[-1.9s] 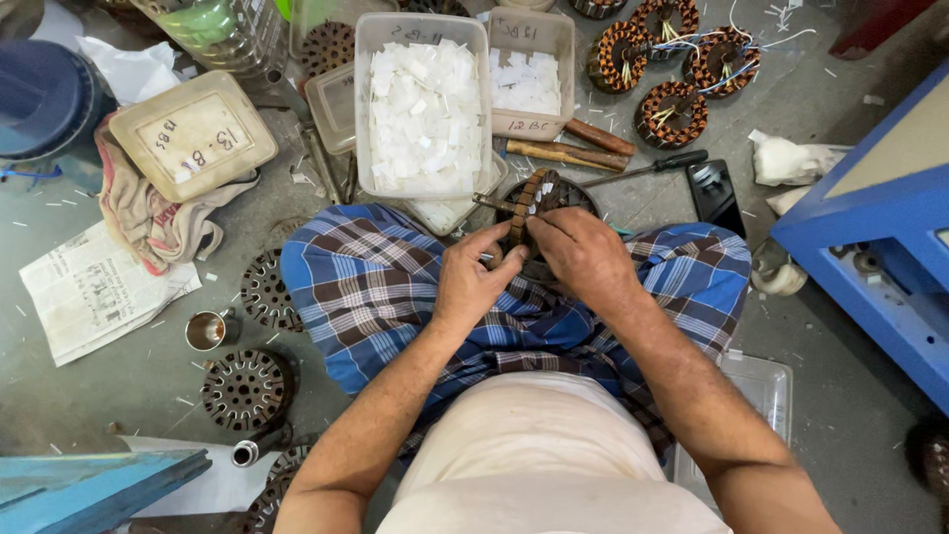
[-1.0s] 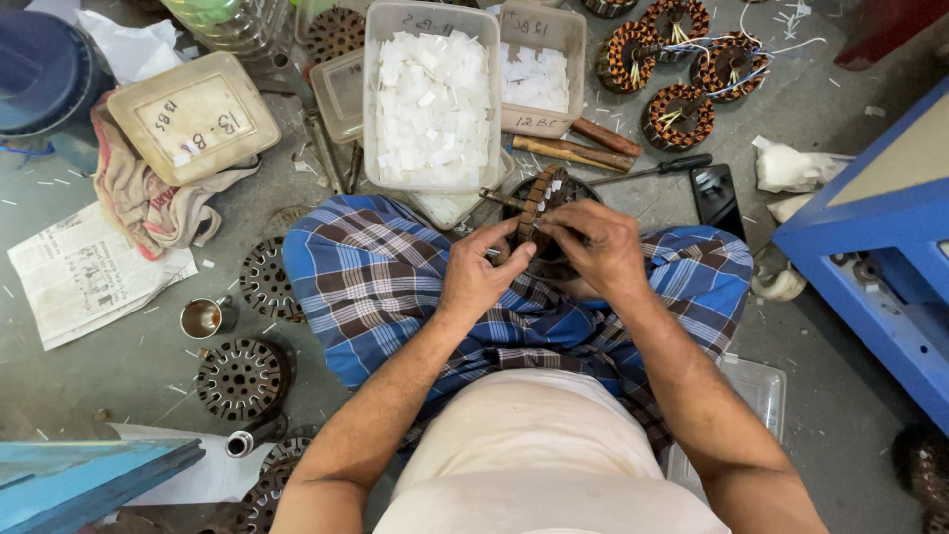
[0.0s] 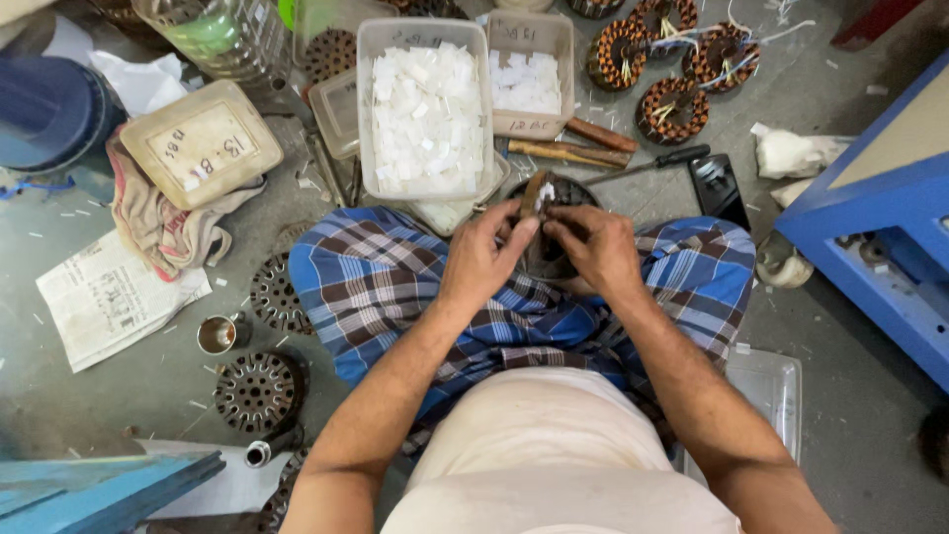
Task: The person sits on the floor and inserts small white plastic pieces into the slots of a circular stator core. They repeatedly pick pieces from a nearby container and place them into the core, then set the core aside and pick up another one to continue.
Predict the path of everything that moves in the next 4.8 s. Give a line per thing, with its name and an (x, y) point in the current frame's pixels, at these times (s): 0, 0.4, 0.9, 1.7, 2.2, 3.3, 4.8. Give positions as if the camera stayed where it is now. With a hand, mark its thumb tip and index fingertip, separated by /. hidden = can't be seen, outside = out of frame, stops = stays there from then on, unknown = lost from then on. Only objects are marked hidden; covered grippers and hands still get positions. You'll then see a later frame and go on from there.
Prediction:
small white plastic piece: hidden (528, 266) (552, 300) (504, 275) (551, 300) (549, 235) hidden
left hand: (531, 226)/(520, 206) (510, 247)/(522, 214) (534, 304)/(545, 305) (496, 280)/(504, 280) (545, 308)/(545, 306) (533, 259)/(524, 246) (535, 239)/(522, 210)
right hand: (551, 226)/(557, 208) (535, 281)/(536, 250) (558, 309)/(556, 294) (669, 296)/(682, 283) (564, 307)/(565, 298) (557, 244)/(559, 229) (552, 234)/(553, 213)

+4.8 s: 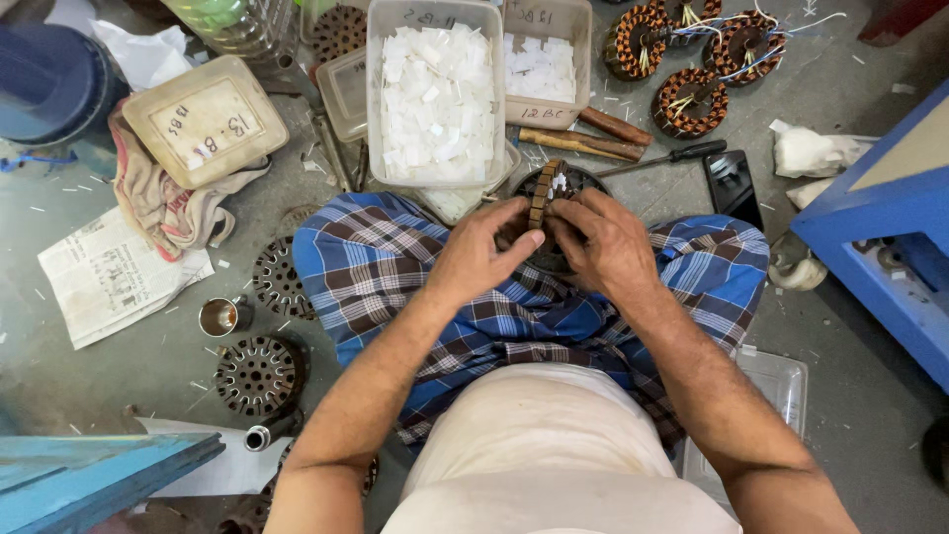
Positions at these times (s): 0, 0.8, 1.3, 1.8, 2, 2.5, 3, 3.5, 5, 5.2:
left hand: (539, 234)/(527, 204) (451, 179)/(444, 160) (460, 147)/(456, 138) (550, 273)/(554, 255) (545, 271)/(545, 243) (546, 283)/(543, 278) (537, 256)/(522, 243) (540, 234)/(529, 208) (459, 176)/(451, 154) (455, 172)/(451, 155)
right hand: (557, 229)/(558, 207) (589, 258)/(590, 241) (593, 259)/(595, 240) (567, 272)/(568, 259) (563, 283)/(561, 262) (558, 282)/(557, 275) (557, 260)/(560, 244) (552, 223)/(557, 202) (581, 251)/(583, 230) (590, 257)/(592, 236)

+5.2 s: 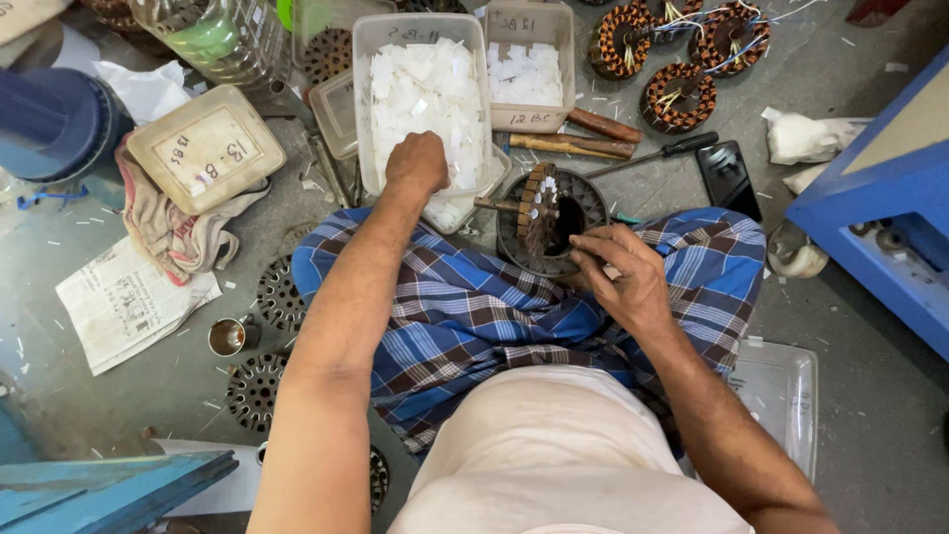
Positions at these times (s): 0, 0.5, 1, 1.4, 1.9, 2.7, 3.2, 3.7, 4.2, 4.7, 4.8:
small white plastic piece: hidden (530, 237) (541, 275) (538, 295) (535, 237) (530, 218) hidden hidden hidden hidden hidden
left hand: (444, 182)/(439, 166) (518, 247)/(521, 238) (535, 285)/(532, 278) (534, 295)/(532, 292) (527, 258)/(507, 233) (523, 246)/(510, 218) (525, 246)/(513, 217) (525, 248)/(513, 220) (513, 237)/(503, 215) (426, 153)/(429, 149) (432, 156)/(432, 142)
right hand: (575, 258)/(575, 237) (566, 264)/(560, 251) (550, 285)/(549, 271) (545, 301)/(546, 287) (544, 247)/(546, 232) (538, 231)/(539, 202) (535, 225)/(536, 210) (538, 235)/(532, 216) (537, 238)/(537, 216) (574, 260)/(574, 240) (580, 259)/(580, 238)

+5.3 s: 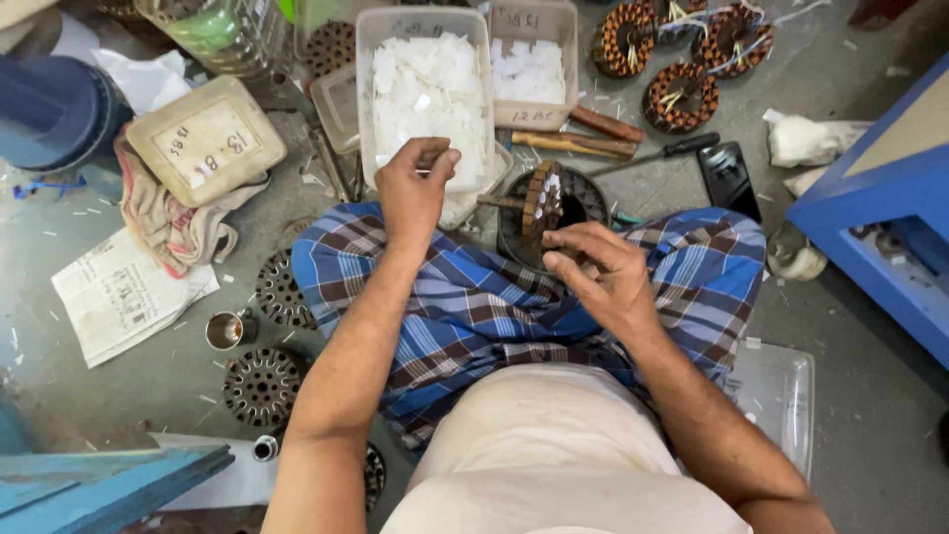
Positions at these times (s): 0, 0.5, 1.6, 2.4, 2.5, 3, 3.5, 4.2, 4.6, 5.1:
brown slotted stator core on a shaft: (541, 206) (541, 206) (541, 206) (525, 199) (524, 199) (524, 197) (527, 191) (537, 201) stops
left hand: (462, 150)/(453, 138) (531, 273)/(542, 225) (529, 282)/(519, 278) (528, 234)/(516, 211) (532, 234)/(517, 207) (530, 238)/(514, 205) (527, 227)/(508, 200) (454, 151)/(450, 145) (522, 233)/(513, 230) (528, 284)/(532, 277)
right hand: (552, 257)/(552, 235) (547, 277)/(544, 264) (543, 301)/(541, 275) (538, 224)/(540, 205) (539, 222)/(541, 196) (538, 217)/(543, 203) (545, 224)/(542, 200) (586, 252)/(587, 232) (558, 256)/(558, 234) (552, 289)/(548, 273)

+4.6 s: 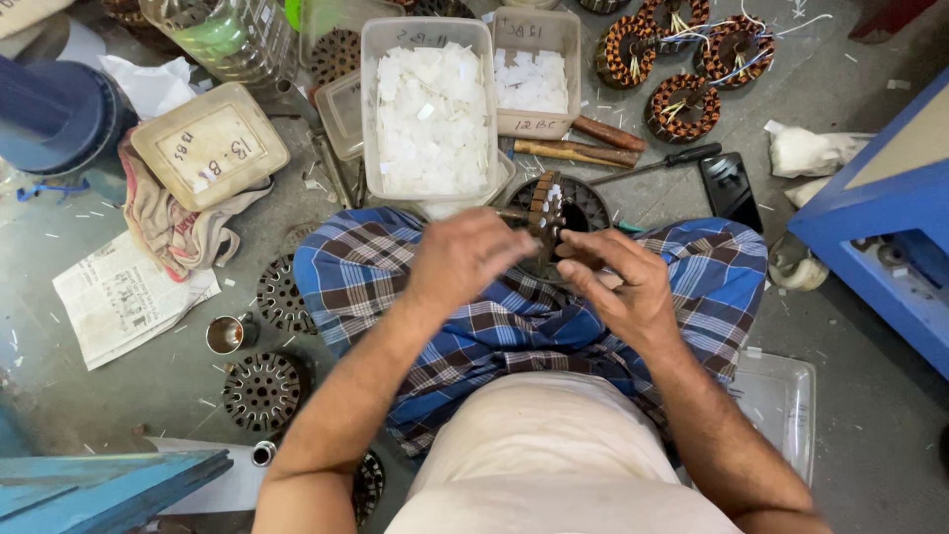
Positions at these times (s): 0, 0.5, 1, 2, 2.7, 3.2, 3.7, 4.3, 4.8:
left hand: (529, 247)/(521, 243) (534, 297)/(538, 290) (540, 302)/(540, 300) (540, 248)/(524, 226) (539, 252)/(526, 221) (543, 249)/(526, 214) (461, 171)/(460, 152) (435, 152)/(424, 142) (425, 159)/(428, 155)
right hand: (565, 271)/(565, 249) (558, 303)/(555, 287) (554, 302)/(556, 292) (550, 231)/(555, 215) (549, 230)/(550, 216) (554, 236)/(553, 217) (579, 247)/(581, 232) (583, 257)/(586, 241) (579, 263)/(583, 247)

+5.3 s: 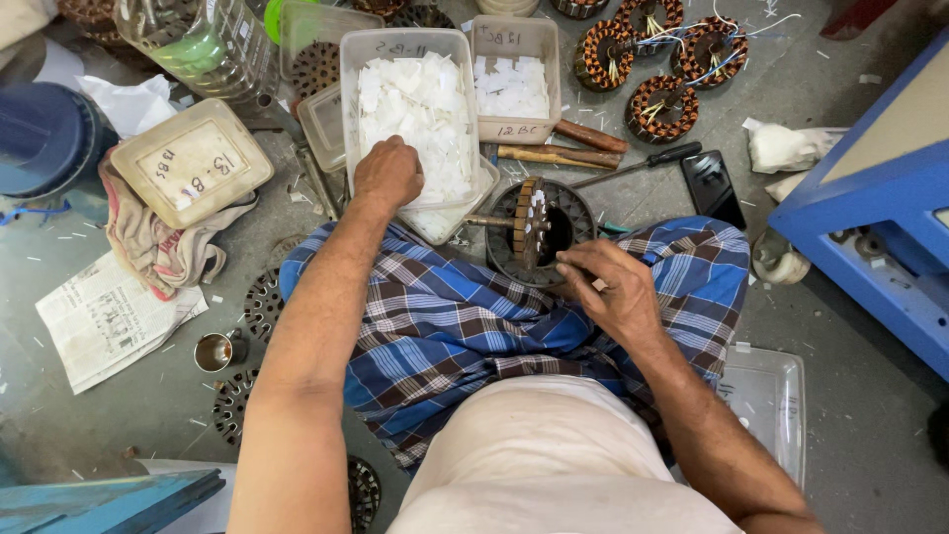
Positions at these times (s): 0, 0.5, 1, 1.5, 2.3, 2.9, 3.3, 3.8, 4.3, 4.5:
small white plastic piece: hidden hidden (514, 230) (541, 275) (533, 238) (529, 229) hidden hidden hidden hidden
left hand: (422, 184)/(419, 175) (424, 175)/(410, 170) (504, 240)/(500, 231) (536, 285)/(534, 273) (526, 264)/(502, 242) (526, 251)/(511, 227) (529, 255)/(517, 229) (532, 259)/(511, 220) (424, 167)/(426, 159) (424, 157)/(421, 150)
right hand: (560, 270)/(563, 255) (561, 273)/(563, 258) (551, 264)/(552, 245) (549, 281)/(551, 274) (541, 246)/(544, 235) (538, 237)/(543, 213) (538, 233)/(539, 220) (541, 242)/(544, 223) (571, 270)/(572, 252) (574, 271)/(574, 254)

